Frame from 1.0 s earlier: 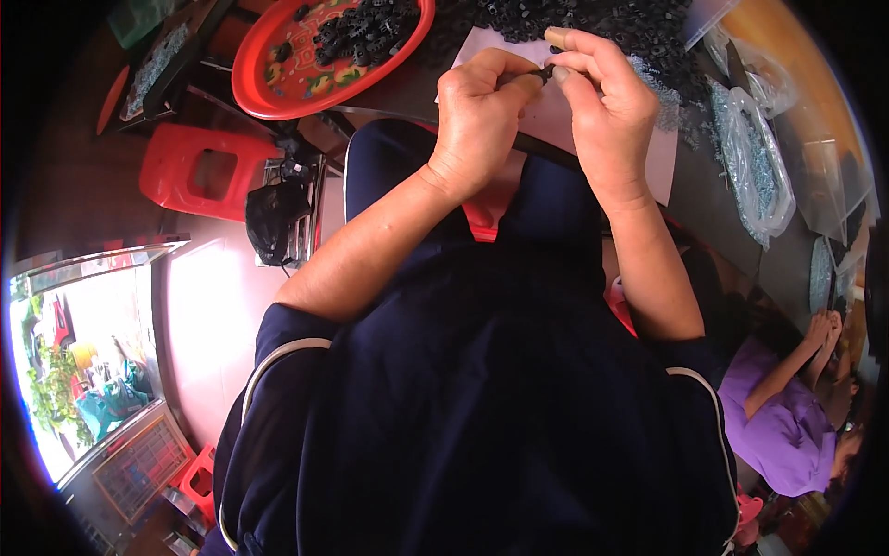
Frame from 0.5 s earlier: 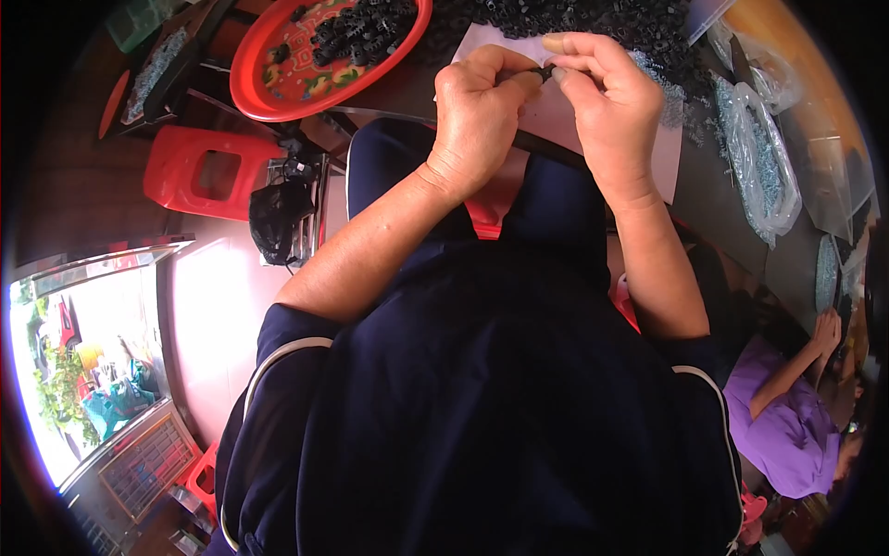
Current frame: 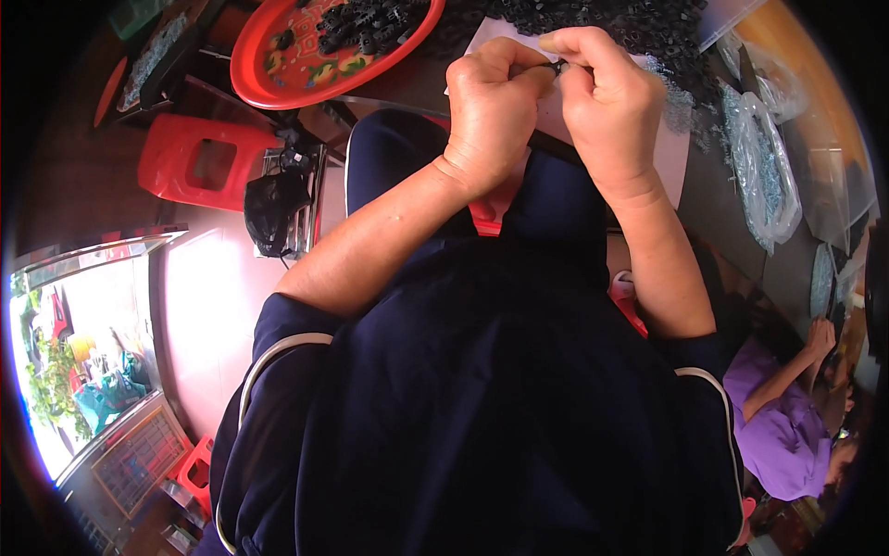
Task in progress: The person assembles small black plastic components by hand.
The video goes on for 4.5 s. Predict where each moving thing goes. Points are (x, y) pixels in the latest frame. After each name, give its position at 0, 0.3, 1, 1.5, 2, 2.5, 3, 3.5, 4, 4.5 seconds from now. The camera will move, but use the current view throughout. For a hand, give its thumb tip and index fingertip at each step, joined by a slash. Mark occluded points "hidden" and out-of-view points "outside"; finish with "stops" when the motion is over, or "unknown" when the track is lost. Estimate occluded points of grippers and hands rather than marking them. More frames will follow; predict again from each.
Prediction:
small black plastic component: (556, 67) (559, 71) hidden hidden hidden hidden hidden (537, 66) hidden hidden
left hand: (544, 77)/(545, 71) (542, 78)/(545, 74) (552, 88)/(556, 81) (557, 106)/(570, 103) (566, 90)/(571, 90) (560, 89)/(555, 80) (565, 101)/(566, 96) (527, 56)/(542, 48) outside (585, 76)/(583, 62)
right hand: (575, 65)/(551, 40) (581, 78)/(558, 54) (583, 97)/(575, 69) (606, 104)/(616, 74) (618, 96)/(625, 69) (616, 99)/(623, 71) (621, 104)/(624, 78) (615, 104)/(628, 79) (691, 121)/(704, 103) (666, 108)/(674, 90)

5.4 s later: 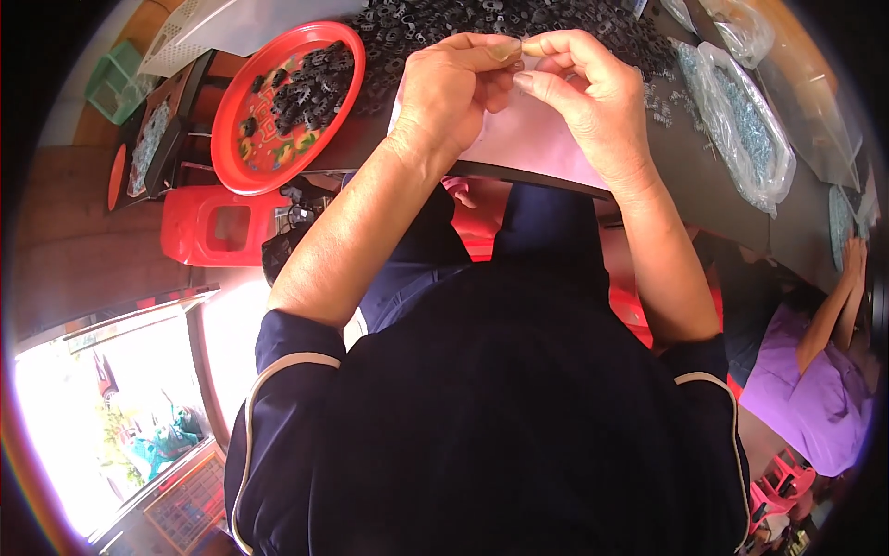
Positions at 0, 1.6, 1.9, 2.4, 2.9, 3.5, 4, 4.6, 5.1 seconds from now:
small black plastic component: hidden hidden hidden hidden hidden hidden (469, 81) (463, 81) (451, 89)
left hand: (505, 46)/(512, 47) (491, 36)/(493, 29) (493, 24)/(496, 15) (485, 20)/(489, 16) (477, 18)/(478, 12) (478, 22)/(478, 14) (450, 89)/(450, 74) (459, 81)/(463, 69) (443, 89)/(450, 75)
right hand: (530, 75)/(534, 59) (515, 114)/(513, 108) (507, 112)/(495, 106) (543, 78)/(543, 73) (544, 79)/(538, 72) (554, 76)/(551, 67) (545, 79)/(542, 66) stops

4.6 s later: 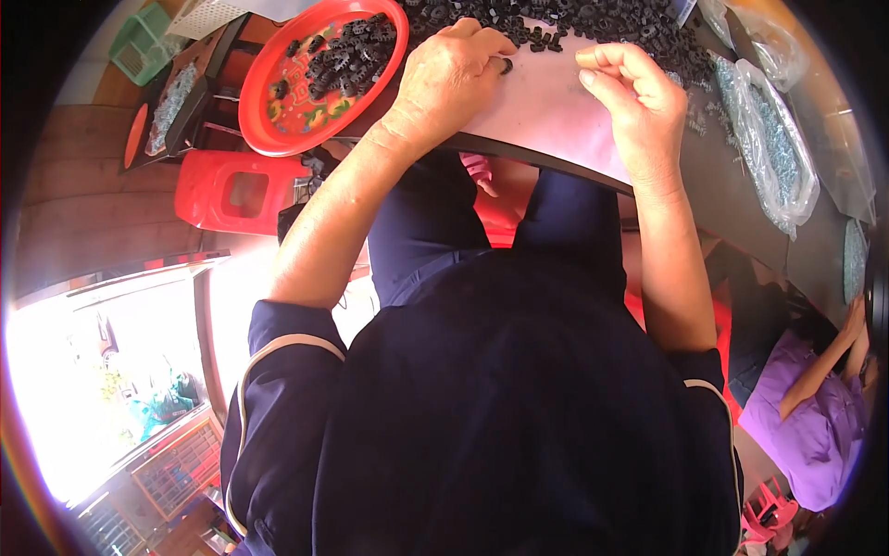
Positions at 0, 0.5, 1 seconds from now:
left hand: (500, 65)/(505, 53) (483, 71)/(492, 58) (488, 86)/(482, 70)

